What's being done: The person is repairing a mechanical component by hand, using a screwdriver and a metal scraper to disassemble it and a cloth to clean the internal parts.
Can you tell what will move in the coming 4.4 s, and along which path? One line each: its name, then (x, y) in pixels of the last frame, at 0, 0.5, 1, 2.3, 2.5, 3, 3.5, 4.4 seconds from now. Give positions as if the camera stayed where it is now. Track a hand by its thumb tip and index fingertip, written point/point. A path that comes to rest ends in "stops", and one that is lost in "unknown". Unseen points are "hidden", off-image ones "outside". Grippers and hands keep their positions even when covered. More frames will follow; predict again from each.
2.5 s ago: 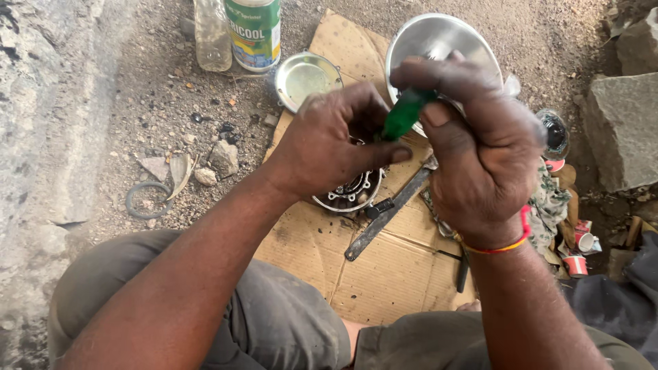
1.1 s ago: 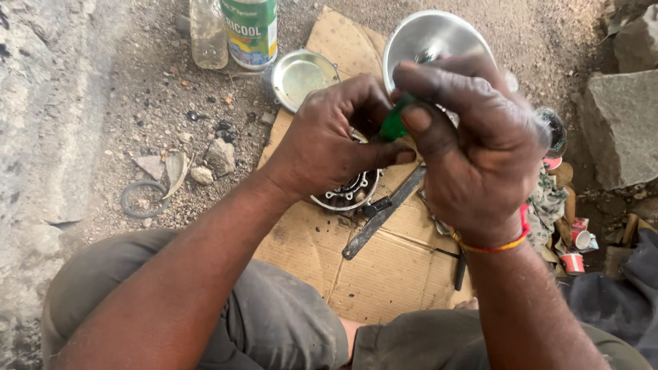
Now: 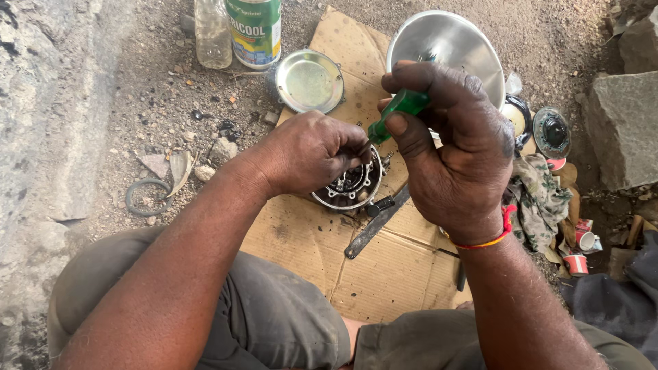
green-handled screwdriver: (385, 125) (385, 131) (349, 150) (351, 135) (338, 147) (355, 139) (382, 140) (379, 138)
left hand: (355, 164)/(366, 158) (352, 170)/(361, 165) (351, 180)/(327, 176) (367, 155)/(356, 109) (365, 138)/(346, 117) (377, 158)/(370, 111) (396, 161)/(385, 137) (405, 154)/(384, 123)
right hand: (390, 120)/(406, 83) (375, 123)/(395, 96) (354, 91)/(332, 133) (351, 110)/(346, 73) (332, 113)/(342, 77) (367, 136)/(359, 100) (393, 127)/(398, 84) (392, 120)/(400, 80)

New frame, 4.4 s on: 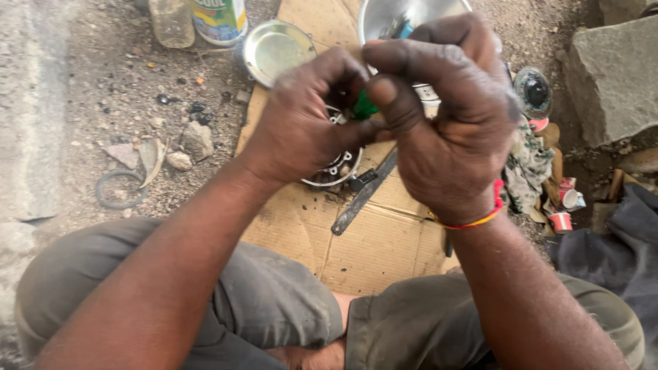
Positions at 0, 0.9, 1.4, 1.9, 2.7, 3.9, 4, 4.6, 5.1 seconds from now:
green-handled screwdriver: (362, 108) (377, 83) (408, 67) (392, 78) (386, 73) (532, 101) (541, 98) (531, 78) (507, 84)
left hand: (390, 123)/(367, 93) (356, 171)/(338, 65) (343, 165)/(323, 83) (369, 112)/(374, 96) (352, 124)/(343, 118) (339, 130)/(323, 121) (340, 123)/(323, 118) (344, 141)/(344, 130) (352, 137)/(342, 127)
right hand: (374, 85)/(380, 40) (390, 73)/outside (400, 70)/(447, 8) (427, 53)/outside (344, 95)/(351, 83) (453, 126)/(461, 98) (465, 123)/(477, 96) (455, 115)/(468, 86) (442, 121)/(452, 95)

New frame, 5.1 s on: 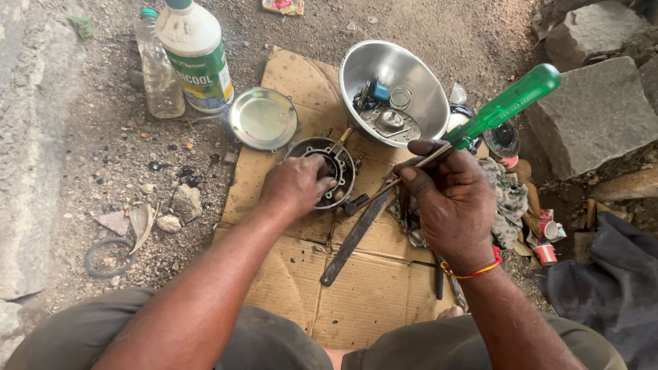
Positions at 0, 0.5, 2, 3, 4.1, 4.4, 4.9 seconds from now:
green-handled screwdriver: (460, 137) (457, 137) (467, 130) (490, 114) (190, 172) stops
flat metal scraper blade: (359, 228) (359, 228) (359, 228) (359, 228) (384, 242) (391, 241) (390, 248)
left hand: (331, 185)/(321, 175) (329, 188)/(320, 179) (323, 158)/(317, 162) (342, 87)/(339, 99) (260, 141)/(230, 114) (290, 170)/(277, 155) (292, 156)/(283, 158)
right hand: (408, 172)/(413, 148) (407, 170)/(411, 146) (414, 165)/(421, 142) (441, 160)/(446, 146) (378, 207)/(400, 177) (389, 198)/(389, 192) (352, 207)/(349, 191)

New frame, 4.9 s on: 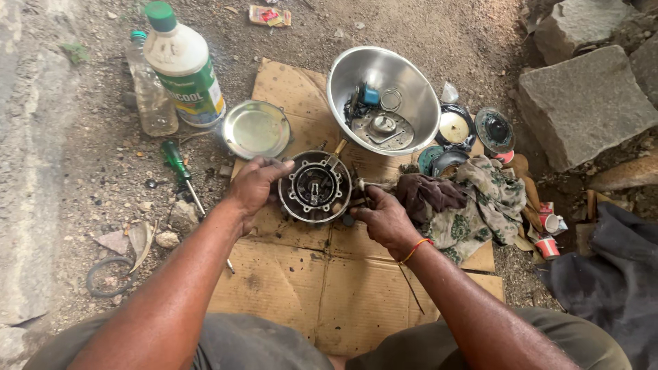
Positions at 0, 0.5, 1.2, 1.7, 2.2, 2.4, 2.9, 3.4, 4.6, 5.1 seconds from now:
flat metal scraper blade: (394, 252) (426, 258) (345, 235) (313, 225) (394, 156) (388, 177) (376, 216) (379, 188) (389, 222) (387, 224)
round metal housing: (315, 187) (319, 194) (315, 193) (315, 193) (315, 193) (315, 193) (313, 187) (296, 191) (309, 192) (300, 191)
small metal lever: (315, 192) (315, 192) (315, 192) (315, 192) (315, 192) (315, 192) (313, 194) (298, 197) hidden (300, 197)
left hand: (292, 165)/(284, 167) (302, 176)/(281, 163) (348, 223)/(341, 232) (318, 227)/(315, 229) (325, 182)/(319, 184) (293, 168)/(274, 164) (291, 156)/(279, 160) (283, 155)/(277, 156) (305, 160)/(289, 151) (288, 158)/(276, 150)
right hand: (354, 212)/(351, 197) (389, 215)/(389, 214) (382, 187)/(366, 190) (508, 163)/(480, 165) (389, 155)/(379, 154) (377, 175)/(379, 171) (352, 193)/(352, 181) (352, 189)/(355, 168) (325, 221)/(320, 214) (326, 224)/(324, 215)

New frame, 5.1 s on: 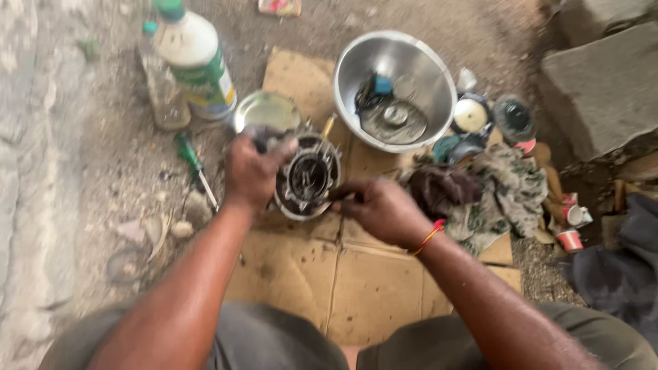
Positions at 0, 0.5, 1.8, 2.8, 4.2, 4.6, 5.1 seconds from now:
flat metal scraper blade: (396, 211) (462, 227) (422, 204) (387, 235) (529, 175) (496, 189) (420, 211)
round metal housing: (306, 177) (329, 188) (325, 199) (321, 197) (325, 199) (325, 199) (314, 198)
small metal lever: (306, 183) (332, 195) hidden hidden (370, 113) hidden hidden
left hand: (295, 144)/(283, 137) (315, 158)/(307, 154) (318, 222)/(320, 188) (314, 220)/(318, 182) (358, 127)/(348, 114) (299, 172)/(283, 153) (302, 233)/(294, 150)
right hand: (333, 211)/(331, 202) (367, 211)/(364, 206) (364, 204)/(356, 194) (338, 211)/(337, 201) (464, 144)/(466, 122) (417, 163)/(412, 142) (336, 211)/(342, 206)

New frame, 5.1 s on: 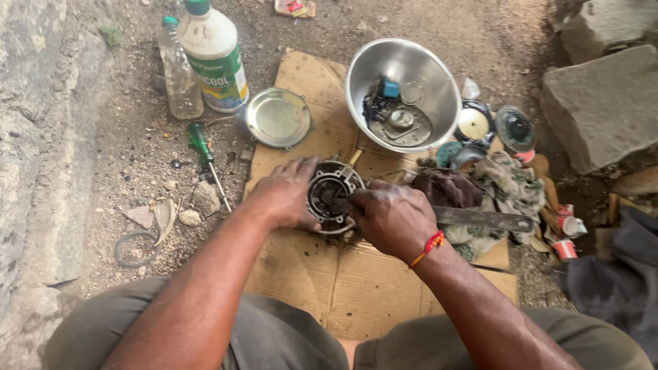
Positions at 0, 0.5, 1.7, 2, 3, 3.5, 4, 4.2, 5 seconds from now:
flat metal scraper blade: (434, 214) (436, 214) (430, 218) (415, 208) (447, 204) (418, 231) (426, 237) stops
bundle of maroon and patterned rags: (478, 199) (478, 199) (478, 199) (478, 199) (478, 199) (478, 199) (486, 206) (485, 204) (531, 110)
left hand: (316, 230)/(313, 150) (321, 232)/(319, 151) (315, 225)/(316, 152) (327, 176)/(320, 165) (265, 109)/(276, 136) (323, 145)/(312, 157) (324, 174)/(298, 186) (324, 171)/(297, 187) (321, 171)/(299, 193)
right hand: (353, 210)/(358, 205) (342, 209)/(353, 208) (365, 199)/(367, 189) (365, 194)/(370, 181) (388, 188)/(394, 176) (356, 221)/(361, 194) (429, 209)/(447, 184) (458, 198)/(467, 182) (554, 105)/(561, 90)

